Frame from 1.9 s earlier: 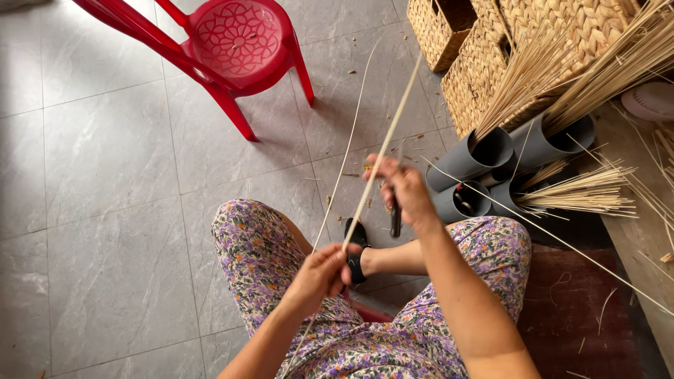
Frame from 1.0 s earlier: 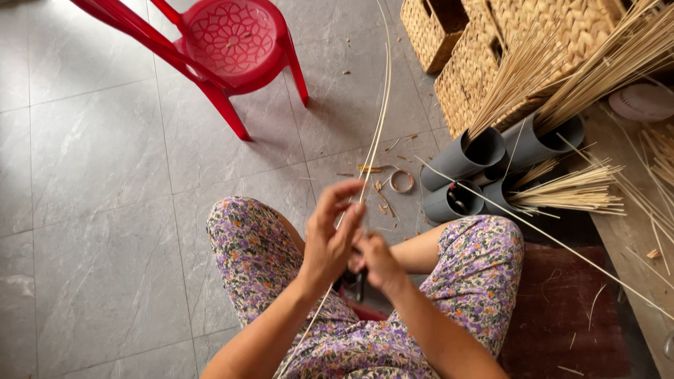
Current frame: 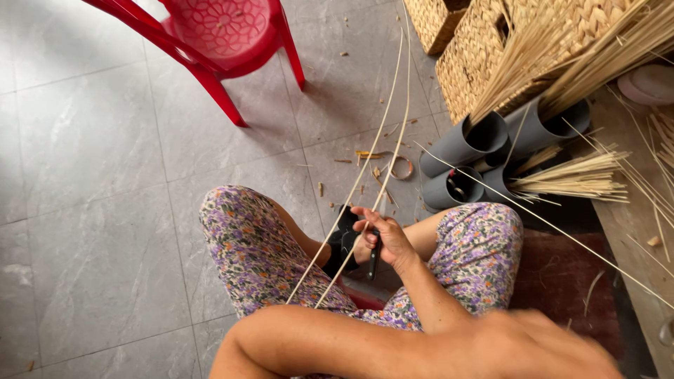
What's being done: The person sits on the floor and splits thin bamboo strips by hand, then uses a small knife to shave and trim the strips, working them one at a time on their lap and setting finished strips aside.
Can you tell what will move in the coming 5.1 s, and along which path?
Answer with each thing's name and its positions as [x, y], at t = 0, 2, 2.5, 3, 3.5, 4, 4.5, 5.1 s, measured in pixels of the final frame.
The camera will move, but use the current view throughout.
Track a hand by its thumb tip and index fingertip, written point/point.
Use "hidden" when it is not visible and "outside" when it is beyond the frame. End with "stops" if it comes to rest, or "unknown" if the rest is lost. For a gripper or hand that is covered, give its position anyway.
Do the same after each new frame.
small black-handled knife: [377, 240] [391, 235] [407, 234] [423, 229] [431, 189] [411, 232] [393, 224] [370, 236]
long bamboo strip: [388, 174] [395, 190] [411, 186] [428, 178] [427, 156] [395, 154] [371, 132] [337, 149]
right hand: [372, 206]/[358, 207] [385, 210]/[376, 209] [401, 209]/[390, 209] [418, 203]/[406, 202] [428, 162]/[414, 162] [405, 192]/[394, 204] [400, 206]/[390, 175] [373, 217]/[365, 188]

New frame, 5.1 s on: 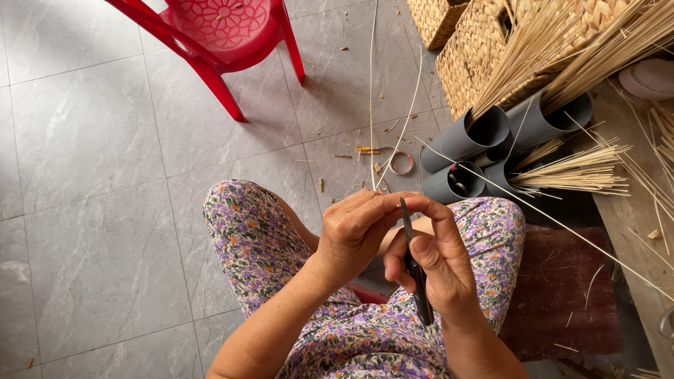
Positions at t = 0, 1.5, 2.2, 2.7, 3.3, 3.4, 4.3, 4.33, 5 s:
small black-handled knife: [415, 261] [416, 250] [429, 235] [415, 226] [406, 218] [404, 217] [368, 210] [367, 209] [402, 182]
long bamboo strip: [373, 158] [347, 155] [347, 146] [337, 149] [333, 148] [332, 148] [384, 174] stops
left hand: [403, 212]/[407, 196] [389, 210]/[402, 191] [397, 201]/[407, 180] [384, 193]/[394, 179] [378, 190]/[389, 174] [377, 189]/[388, 172] [353, 213]/[361, 222] [353, 214]/[360, 223] [308, 311]/[318, 318]
right hand: [420, 240]/[405, 203] [418, 226]/[403, 201] [431, 213]/[420, 191] [416, 205]/[406, 185] [405, 192]/[397, 179] [402, 190]/[394, 179] [364, 219]/[374, 194] [364, 219]/[375, 195] [394, 169]/[390, 152]

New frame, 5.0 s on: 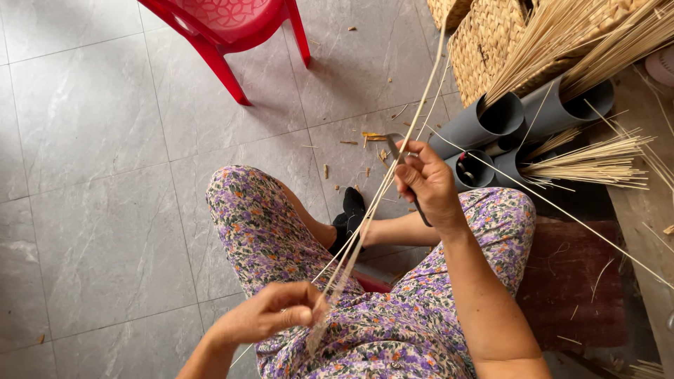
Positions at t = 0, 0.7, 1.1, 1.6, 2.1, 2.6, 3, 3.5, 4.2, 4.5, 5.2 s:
small black-handled knife: [406, 179] [369, 196] [381, 189] [395, 182] [394, 166] [404, 162] [406, 176] [383, 197] [424, 179] [426, 183] [399, 184]
long bamboo strip: [392, 171] [367, 182] [372, 185] [382, 183] [377, 182] [380, 181] [382, 189] [379, 191] [396, 192] [398, 195] [383, 196]
left hand: [309, 308]/[319, 314] [351, 223]/[363, 237] [346, 251]/[358, 266] [342, 275]/[353, 289] [326, 292]/[338, 306] [311, 321]/[320, 335] [312, 335]/[320, 340] [369, 203]/[381, 218] [334, 286]/[342, 301] [328, 308]/[338, 322] [363, 232]/[374, 240]
right hand: [399, 166]/[395, 148] [366, 198]/[361, 182] [374, 192]/[368, 178] [385, 177]/[376, 166] [388, 164]/[382, 153] [394, 154]/[388, 145] [395, 165]/[388, 158] [376, 201]/[369, 190] [413, 165]/[405, 157] [417, 167]/[408, 160] [391, 185]/[384, 178]

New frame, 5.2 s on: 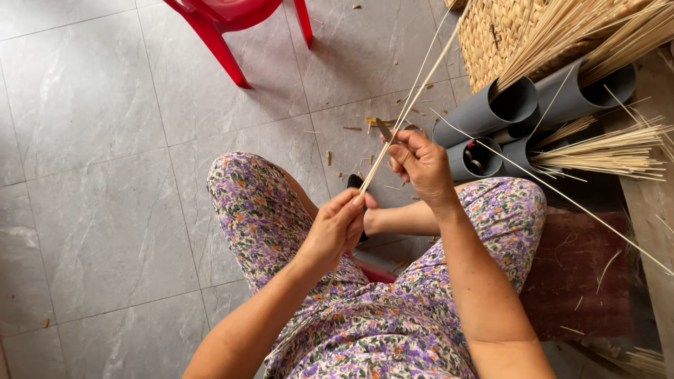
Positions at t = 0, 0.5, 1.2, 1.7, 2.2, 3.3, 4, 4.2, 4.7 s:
small black-handled knife: [396, 147] [437, 123] [419, 135] [454, 115] [473, 119] [511, 94] [491, 84] [472, 98] [439, 108]
long bamboo strip: [379, 160] [394, 162] [399, 160] [400, 165] [411, 169] [407, 170] [399, 174] [398, 175] [405, 151]
left hand: [358, 196]/[370, 205] [328, 255]/[339, 264] [368, 203]/[384, 208] [322, 260]/[334, 268] [331, 268]/[353, 257] [280, 297]/[293, 305] [272, 326]/[294, 312] [317, 295]/[346, 265] [381, 190]/[395, 198]
right hand: [387, 148]/[380, 142] [431, 118]/[424, 113] [412, 138]/[404, 133] [450, 106]/[442, 102] [463, 100]/[455, 96] [505, 75]/[494, 73] [483, 63]/[473, 59] [461, 78]/[451, 72] [436, 113]/[424, 102]

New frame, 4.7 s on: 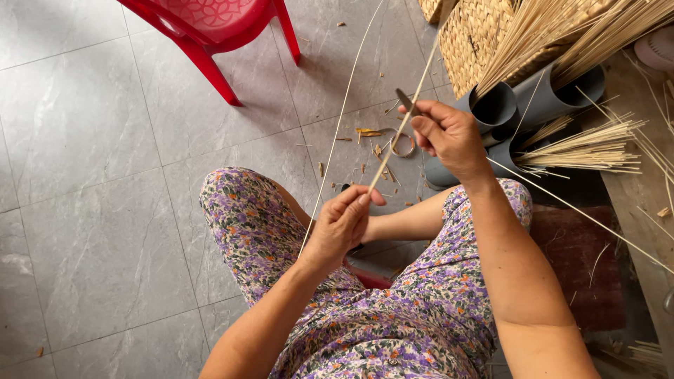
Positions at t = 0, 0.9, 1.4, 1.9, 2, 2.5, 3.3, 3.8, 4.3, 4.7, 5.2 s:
small black-handled knife: [417, 114] [408, 196] [398, 191] [340, 242] [362, 220] [426, 127] [389, 188] [397, 181] [443, 174] [499, 169] [411, 214]
long bamboo strip: [388, 156] [374, 180] [284, 194] [316, 135] [346, 153] [342, 178] [377, 158] [377, 180] [418, 193] [490, 177] [392, 182]
thin split bamboo strip: hidden hidden hidden hidden hidden hidden hidden hidden [324, 154] [319, 144] [346, 119]
left hand: [366, 195]/[381, 202] [360, 206]/[371, 197] [278, 227]/[295, 224] [320, 129]/[330, 113] [335, 162]/[343, 146] [312, 238]/[327, 238] [362, 179]/[365, 159] [357, 207]/[366, 210] [322, 193]/[331, 188] [317, 183]/[324, 173] [345, 142]/[350, 125]
right hand: [414, 118]/[403, 109] [389, 159]/[385, 162] [387, 156]/[370, 155] [318, 228]/[311, 237] [342, 199]/[332, 210] [414, 95]/[399, 96] [375, 159]/[370, 166] [390, 150]/[374, 152] [429, 143]/[417, 141] [488, 138]/[473, 137] [391, 197]/[380, 193]

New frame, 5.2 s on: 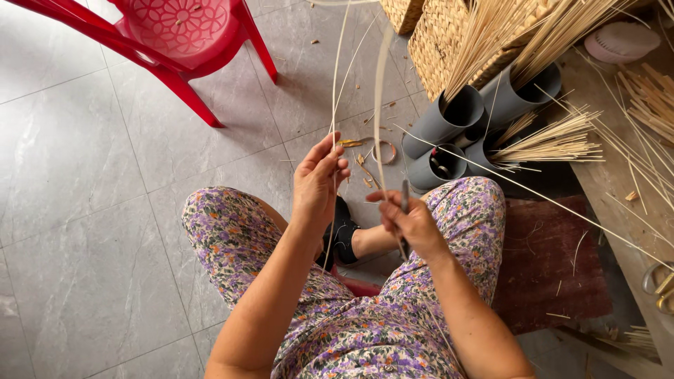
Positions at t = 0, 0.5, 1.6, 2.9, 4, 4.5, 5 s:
small black-handled knife: [404, 219] [436, 218] [430, 182] [436, 198] hidden hidden [334, 276]
long bamboo strip: [383, 189] [418, 197] [424, 180] [408, 176] [495, 191] [479, 222] [479, 222]
thin bamboo strip: [341, 93] [341, 93] [341, 93] [341, 93] [178, 322] [171, 140] [314, 172]
thin split bamboo strip: [334, 132] [302, 149] [351, 176] [401, 170] [490, 186] [475, 219] [475, 219]
left hand: [335, 154]/[338, 138] [313, 169]/[319, 152] [354, 207]/[369, 199] [421, 244]/[425, 255] [145, 256]/[159, 245] [199, 202]/[211, 185] [299, 172]/[307, 146]
right hand: [384, 204]/[373, 201] [422, 193]/[412, 188] [419, 156]/[406, 159] [416, 179]/[409, 176] [503, 236]/[509, 245] [498, 230]/[501, 225] [302, 265]/[298, 270]

